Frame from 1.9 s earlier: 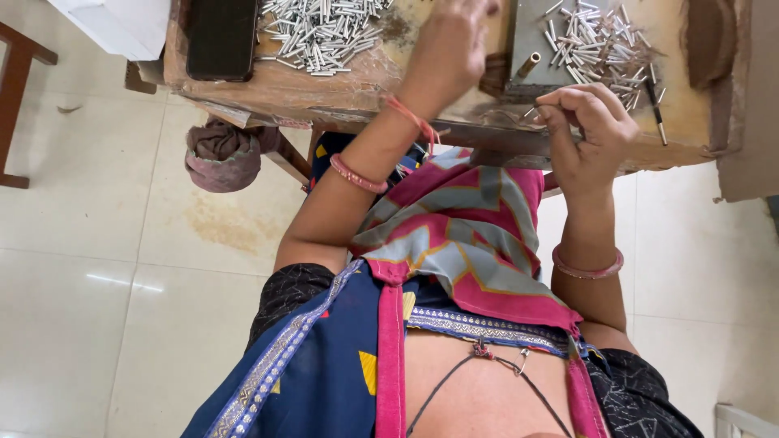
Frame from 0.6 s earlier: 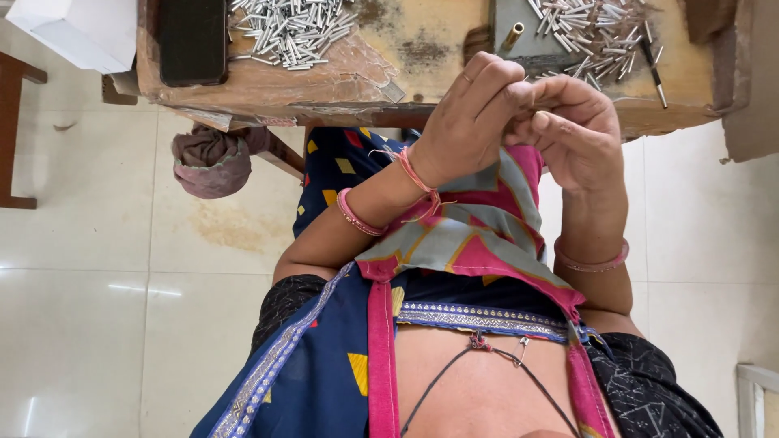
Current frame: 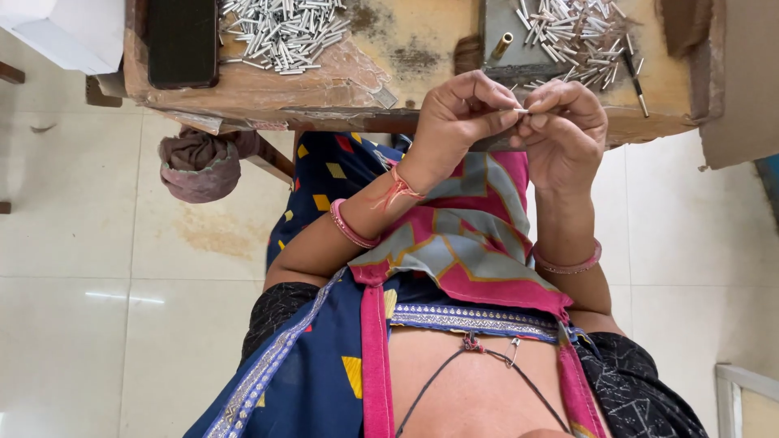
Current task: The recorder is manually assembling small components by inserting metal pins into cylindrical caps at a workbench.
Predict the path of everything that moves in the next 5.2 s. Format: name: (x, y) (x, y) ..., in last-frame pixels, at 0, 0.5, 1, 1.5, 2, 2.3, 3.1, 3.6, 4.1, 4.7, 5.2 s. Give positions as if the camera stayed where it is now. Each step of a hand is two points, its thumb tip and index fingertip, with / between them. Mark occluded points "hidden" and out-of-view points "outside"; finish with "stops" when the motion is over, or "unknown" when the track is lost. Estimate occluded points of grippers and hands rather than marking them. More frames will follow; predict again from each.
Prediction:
left hand: (511, 117)/(504, 109) (510, 116)/(499, 110) (513, 112)/(507, 109) (515, 114)/(504, 118) (522, 113)/(503, 128) (524, 119)/(503, 122) (463, 79)/(455, 31) (456, 64)/(470, 48) (481, 50)/(477, 45) (459, 19)/(457, 14) (459, 49)/(453, 36)
right hand: (542, 114)/(544, 106) (523, 111)/(530, 109) (529, 112)/(534, 100) (524, 115)/(536, 107) (525, 120)/(541, 115) (532, 113)/(541, 109) (524, 94)/(525, 104) (552, 55)/(552, 47) (528, 38)/(518, 23) (474, 46)/(473, 40) (477, 54)/(473, 45)

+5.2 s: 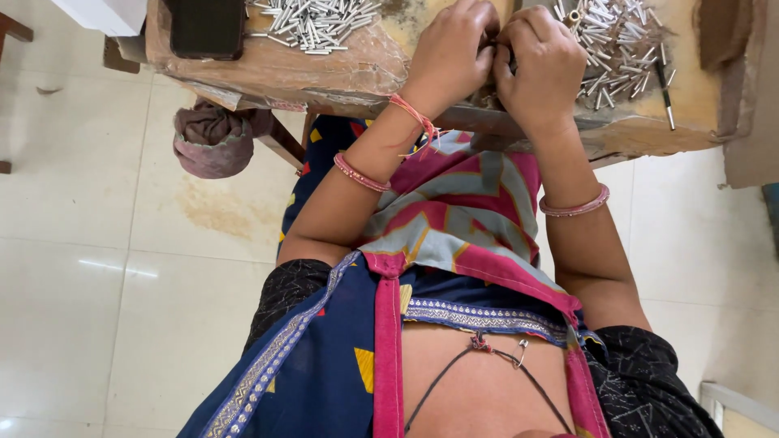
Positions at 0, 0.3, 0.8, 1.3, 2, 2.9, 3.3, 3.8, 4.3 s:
brass tube: (572, 19) (572, 19) (572, 19) (572, 19) (572, 19) (569, 38) (573, 10) (575, 19) (577, 27)
left hand: (490, 47)/(486, 34) (490, 43)/(489, 36) (509, 23)/(506, 10) (515, 47)/(524, 36) (560, 83)/(552, 91) (562, 53)/(556, 36) (566, 48)/(564, 25) (568, 49)/(564, 30) (575, 45)/(572, 17)
right hand: (510, 54)/(507, 45) (527, 38)/(529, 34) (500, 115)/(504, 101) (526, 100)/(530, 97) (561, 93)/(577, 81) (596, 24)/(594, 32) (586, 40)/(585, 22) (587, 56)/(592, 13) (608, 8)/(613, 15)

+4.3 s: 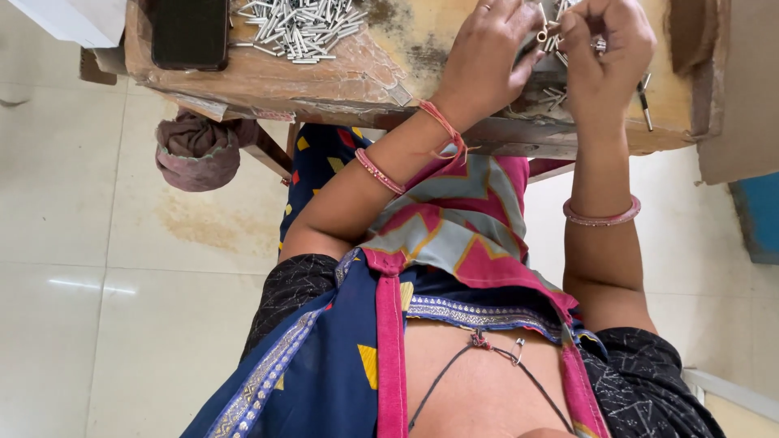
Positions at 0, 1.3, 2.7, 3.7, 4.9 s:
left hand: (539, 56)/(534, 30) outside unknown
right hand: (565, 22)/(571, 28) (503, 111)/(505, 111) (505, 104)/(509, 103) (546, 118)/(538, 121) (554, 141)/(558, 134)

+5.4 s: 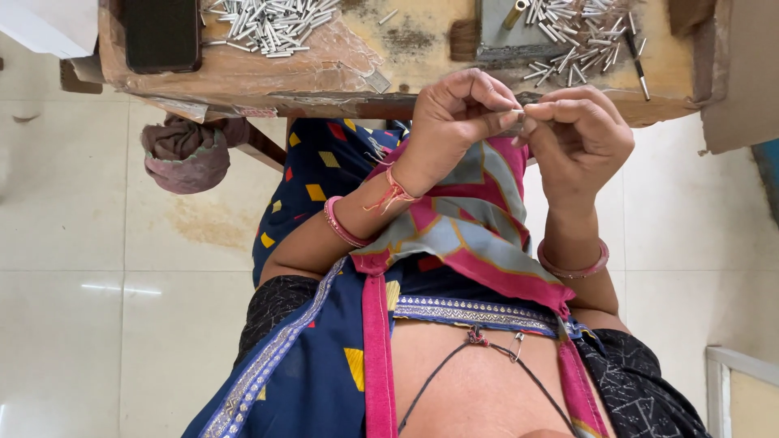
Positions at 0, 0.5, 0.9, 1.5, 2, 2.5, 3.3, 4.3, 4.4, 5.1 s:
small silver metal tube: (519, 112) (526, 113) (521, 115) (522, 116) (531, 124) (484, 86) (494, 92) (561, 95) hidden hidden
left hand: (513, 118)/(501, 113) (512, 117)/(501, 110) (513, 120)/(501, 114) (510, 120)/(502, 114) (520, 125)/(511, 121) (486, 98)/(471, 93) (481, 88)/(469, 101) (484, 96)/(468, 103) (480, 87)/(464, 95) (472, 63)/(457, 5)
right hand: (532, 113)/(537, 110) (550, 112)/(549, 107) (535, 114)/(538, 110) (521, 124)/(541, 93) (535, 121)/(543, 107) (510, 95)/(517, 89) (493, 90)/(505, 83) (554, 96)/(555, 86) (559, 94)/(558, 80) (587, 23)/outside

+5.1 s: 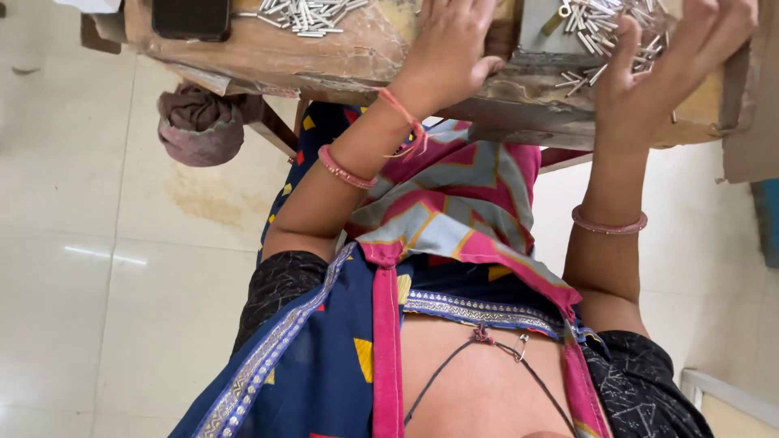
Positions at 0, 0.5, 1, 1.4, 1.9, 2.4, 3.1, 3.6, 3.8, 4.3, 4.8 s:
small silver metal tube: (425, 4) (425, 4) (425, 4) (425, 4) (425, 4) (425, 4) hidden hidden hidden hidden (551, 119)
left hand: (501, 58)/outside outside outside (486, 44)/(489, 25) (505, 63)/(514, 24) (539, 73)/(526, 73) (422, 4)/outside (530, 87)/(541, 73) (547, 110)/(564, 89) (526, 131)/(540, 109) (541, 126)/(531, 117)
right hand: (624, 30)/outside (554, 40)/(558, 10) (511, 45)/(510, 28) (512, 53)/(509, 45) (551, 57)/(549, 57) (533, 90)/(549, 72) (521, 83)/(525, 86) (563, 83)/(554, 84) (573, 99)/(562, 100) (543, 125)/(545, 109) (572, 125)/(577, 120)

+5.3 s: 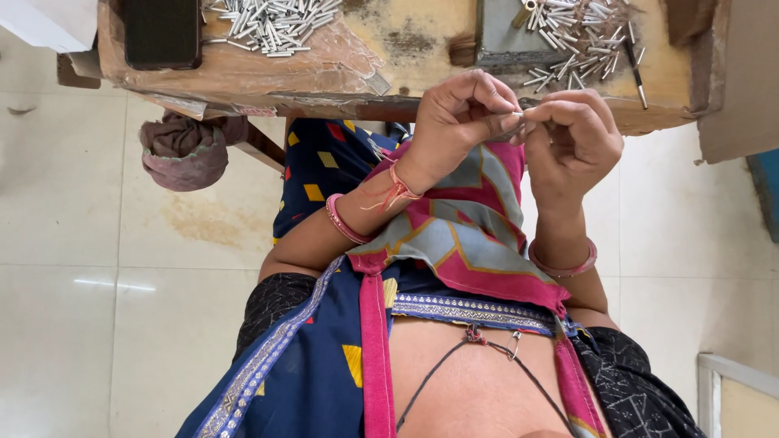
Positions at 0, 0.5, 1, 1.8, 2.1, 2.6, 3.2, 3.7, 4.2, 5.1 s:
small silver metal tube: (517, 114) (526, 113) (532, 130) (535, 133) (533, 126) hidden hidden hidden hidden hidden
left hand: (514, 118)/(500, 113) (513, 119)/(505, 111) (521, 133)/(513, 131) (531, 138)/(508, 141) (528, 133)/(509, 129) (486, 90)/(472, 94) (459, 60)/(462, 48) outside (459, 44)/(460, 26) (498, 94)/(496, 86)
right hand: (535, 112)/(539, 111) (531, 119)/(549, 97) (531, 130)/(546, 118) (528, 133)/(545, 121) (530, 126)/(542, 116) (503, 80)/(503, 69) (526, 32)/outside (485, 51)/(474, 36) (484, 46)/(484, 41) (516, 99)/(508, 98)

